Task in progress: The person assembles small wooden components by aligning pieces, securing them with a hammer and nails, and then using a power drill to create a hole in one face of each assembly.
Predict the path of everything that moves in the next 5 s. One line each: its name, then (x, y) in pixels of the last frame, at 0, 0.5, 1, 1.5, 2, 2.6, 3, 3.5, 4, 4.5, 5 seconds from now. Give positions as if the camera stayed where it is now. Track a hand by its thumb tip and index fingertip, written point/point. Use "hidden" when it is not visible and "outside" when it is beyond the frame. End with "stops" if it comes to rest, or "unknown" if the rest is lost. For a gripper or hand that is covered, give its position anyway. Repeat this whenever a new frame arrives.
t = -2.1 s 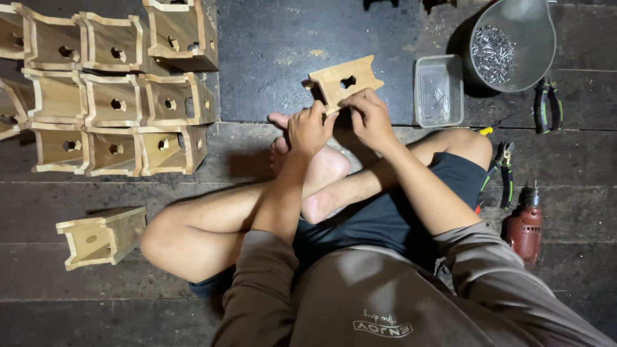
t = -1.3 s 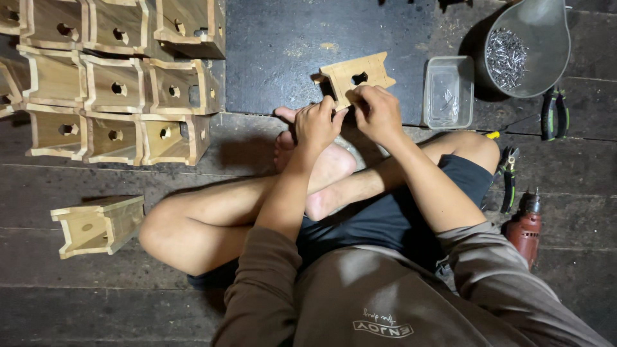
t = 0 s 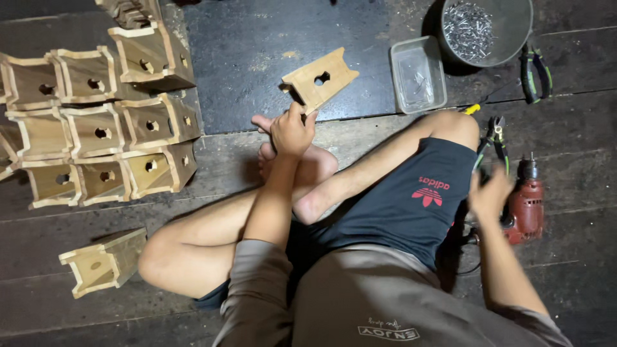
red-handled claw hammer: (469, 224) (470, 210) (375, 119) (334, 109) (331, 112) (351, 105) (340, 115) (340, 109) (337, 114) (335, 119) (342, 119)
right hand: (476, 170)/(496, 161) (455, 216)/(469, 205) (380, 143)/(388, 117) (345, 133)/(346, 112) (344, 133)/(343, 114) (359, 129)/(361, 111) (346, 129)/(341, 112) (352, 125)/(350, 109) (349, 125)/(345, 112) (345, 127)/(337, 114) (351, 126)/(345, 124)

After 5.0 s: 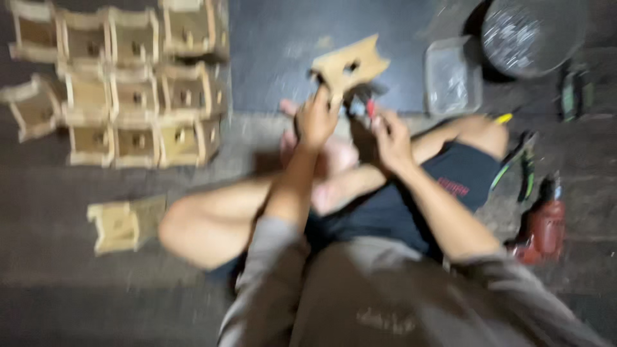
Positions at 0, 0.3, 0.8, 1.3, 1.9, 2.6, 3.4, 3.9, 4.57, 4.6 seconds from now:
three-sided wooden assembly: (349, 67) (349, 67) (371, 81) (353, 73) stops
red-handled claw hammer: (372, 110) (480, 163) (472, 222) (470, 224) (470, 224) (470, 224) hidden hidden hidden hidden
left hand: (339, 98)/(329, 96) (343, 98)/(327, 78) (338, 82)/(338, 67) (341, 103)/(334, 88) (350, 99)/(345, 70) stops
right hand: (378, 119)/(372, 117) (474, 174)/(486, 161) (466, 231)/(477, 228) (452, 96)/(449, 83) (450, 99)/(448, 96) (437, 98)/(443, 87) (371, 82)/(370, 84) stops

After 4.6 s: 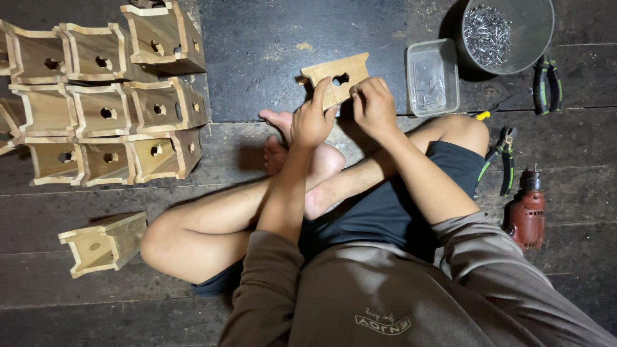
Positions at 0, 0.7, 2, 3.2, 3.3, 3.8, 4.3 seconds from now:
red-handled claw hammer: hidden hidden hidden (432, 132) (408, 120) (373, 113) (397, 99)
left hand: (334, 109)/(328, 80) (333, 109)/(328, 80) (335, 112)/(326, 80) (342, 103)/(344, 96) stops
right hand: (355, 92)/(355, 95) (355, 93)/(351, 92) (368, 104)/(362, 92) (417, 152)/(425, 126) (403, 139)/(405, 112) (374, 129)/(370, 110) (384, 120)/(392, 102)

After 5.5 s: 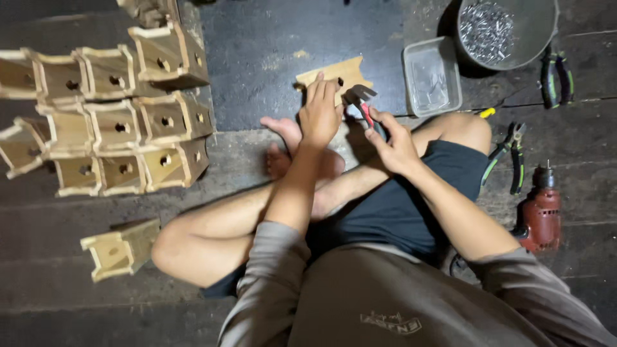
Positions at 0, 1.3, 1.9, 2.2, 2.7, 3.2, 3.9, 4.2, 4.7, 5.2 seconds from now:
three-sided wooden assembly: (334, 82) (334, 77) (359, 98) (371, 140) (365, 87) (366, 85) (362, 83) stops
red-handled claw hammer: (366, 112) (475, 162) (480, 245) stops
left hand: (342, 107)/(338, 91) (327, 110)/(329, 70) (328, 114)/(342, 91) (312, 144)/(283, 136) (289, 117)/(276, 105) (277, 147)/(271, 145) (253, 185)/(242, 178) (309, 164)/(291, 150) (345, 204)/(319, 185) (347, 170)/(345, 142)
right hand: (369, 130)/(370, 113) (459, 177)/(477, 165) (494, 202)/(523, 185) (406, 167)/(413, 148) (368, 113)/(370, 107) (382, 112)/(385, 99) (377, 113)/(375, 105) (443, 161)/(448, 157) (448, 261)/(458, 251) (459, 251)/(472, 249)

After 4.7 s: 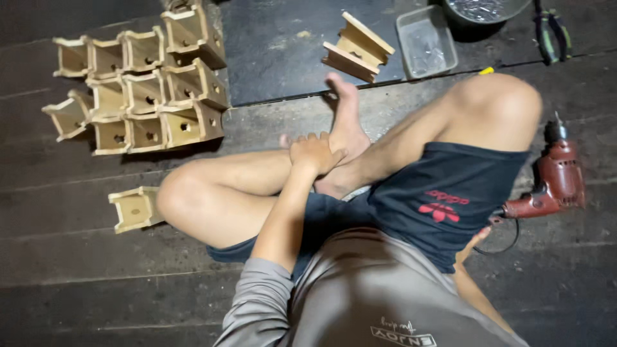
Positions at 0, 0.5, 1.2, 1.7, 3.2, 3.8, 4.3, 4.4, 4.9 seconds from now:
three-sided wooden assembly: (358, 48) (358, 48) outside outside stops
red power drill: (560, 173) (560, 173) (562, 176) (563, 178) (587, 170) outside (454, 62) (428, 60) (403, 45)
flat wooden panel with cutout: hidden hidden outside outside (332, 24) (330, 65) (341, 67) (350, 61) (352, 52)
left hand: (347, 150)/(323, 140) (349, 123)/(346, 97) (338, 20)/(334, 13) outside (309, 37)/outside (355, 78)/(322, 53) (339, 88)/(323, 63) (348, 80)/(333, 58) (359, 78)/(336, 55)
right hand: (467, 236)/(477, 223) (479, 225)/(492, 221) (551, 198)/(563, 199) (551, 193)/(570, 208) (579, 189)/(575, 184) (616, 155)/outside (462, 87)/(494, 43) (439, 81)/(463, 39) (410, 62)/(425, 20)

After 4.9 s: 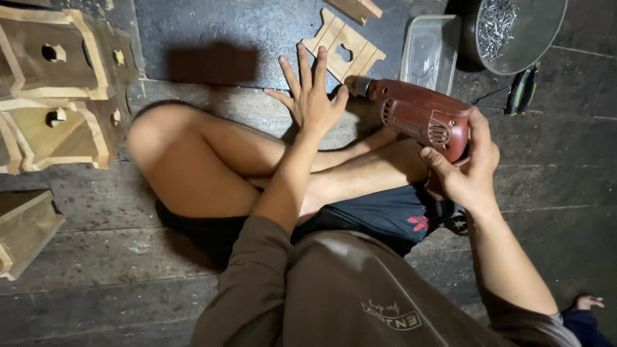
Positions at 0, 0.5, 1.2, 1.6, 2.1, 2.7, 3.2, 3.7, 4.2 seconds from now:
red power drill: (422, 116) (413, 112) (386, 102) (401, 73) (374, 58) (356, 53) (390, 66) (386, 77) (374, 73)
left hand: (343, 91)/(322, 49) (344, 91)/(323, 47) (351, 95)/(321, 47) (322, 65)/(299, 34) (314, 62)/(305, 36) (327, 86)/(305, 35) (322, 78)/(310, 33) (332, 72)/(308, 33) (339, 86)/(309, 34)
right hand: (425, 149)/(462, 108) (423, 149)/(456, 99) (404, 143)/(420, 82) (414, 111)/(437, 54) (386, 96)/(402, 39) (375, 95)/(383, 19) (402, 107)/(418, 45) (396, 113)/(410, 60) (389, 115)/(399, 45)

